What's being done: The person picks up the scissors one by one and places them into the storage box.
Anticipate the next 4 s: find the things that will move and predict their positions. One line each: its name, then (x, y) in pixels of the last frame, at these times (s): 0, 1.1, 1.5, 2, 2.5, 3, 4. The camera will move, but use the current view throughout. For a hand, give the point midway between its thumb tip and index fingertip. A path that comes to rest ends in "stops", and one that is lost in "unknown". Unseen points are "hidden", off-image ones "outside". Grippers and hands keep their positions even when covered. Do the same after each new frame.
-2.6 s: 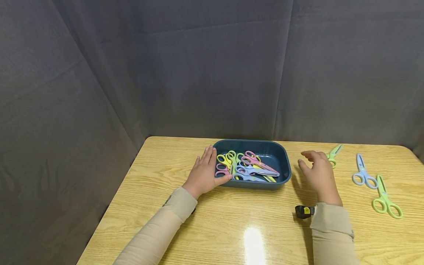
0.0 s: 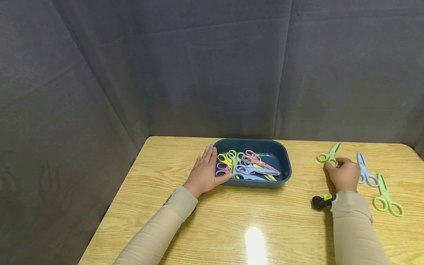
green craft scissors: (331, 155) (320, 163) (316, 163) (312, 163) (305, 161) (302, 160) (286, 154)
right hand: (325, 160) (317, 168) (314, 169) (309, 168) (305, 164) (306, 159) (292, 155)

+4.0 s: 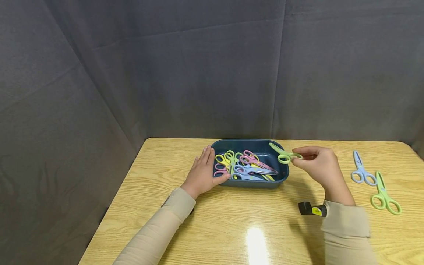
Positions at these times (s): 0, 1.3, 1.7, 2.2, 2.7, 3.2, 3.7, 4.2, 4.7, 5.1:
green craft scissors: (283, 153) (269, 164) (268, 166) stops
right hand: (289, 154) (271, 163) (270, 166) (269, 169) (268, 169) (269, 168) (269, 166) (271, 162) (285, 157) (299, 155)

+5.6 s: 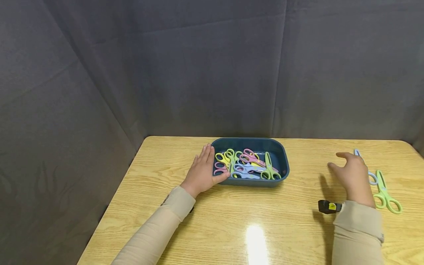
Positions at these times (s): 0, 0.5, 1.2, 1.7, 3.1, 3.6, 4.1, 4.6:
light blue craft scissors: (361, 166) (361, 166) (361, 167) (353, 166) (352, 167) (352, 168) (350, 168) (344, 165)
right hand: (328, 157) (348, 166) (347, 170) (342, 170) (339, 170) (336, 171) (335, 170) (331, 167)

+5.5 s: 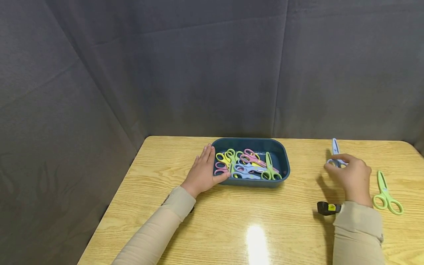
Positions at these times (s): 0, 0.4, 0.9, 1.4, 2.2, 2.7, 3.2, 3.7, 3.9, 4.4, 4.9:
light blue craft scissors: (337, 155) (330, 150) (328, 147) (315, 144) (292, 146) (276, 151) (266, 157) (263, 159) stops
right hand: (324, 159) (318, 155) (317, 152) (304, 151) (285, 153) (273, 159) (264, 165) (260, 167) stops

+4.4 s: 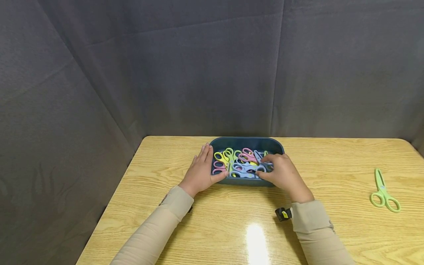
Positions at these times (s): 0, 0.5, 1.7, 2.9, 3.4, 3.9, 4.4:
right hand: (257, 166) (256, 166) (258, 165) (281, 154) (307, 149) (339, 151) (358, 159)

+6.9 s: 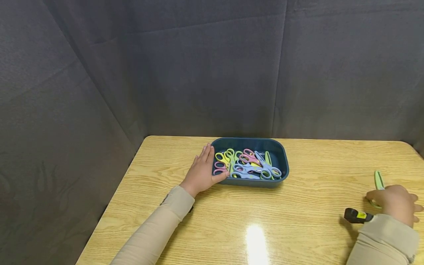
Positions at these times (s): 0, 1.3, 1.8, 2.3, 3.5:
green craft scissors: (382, 191) (369, 186) (361, 181) (353, 171) (323, 156)
right hand: (369, 192) (359, 183) (349, 177) (343, 170) (313, 157)

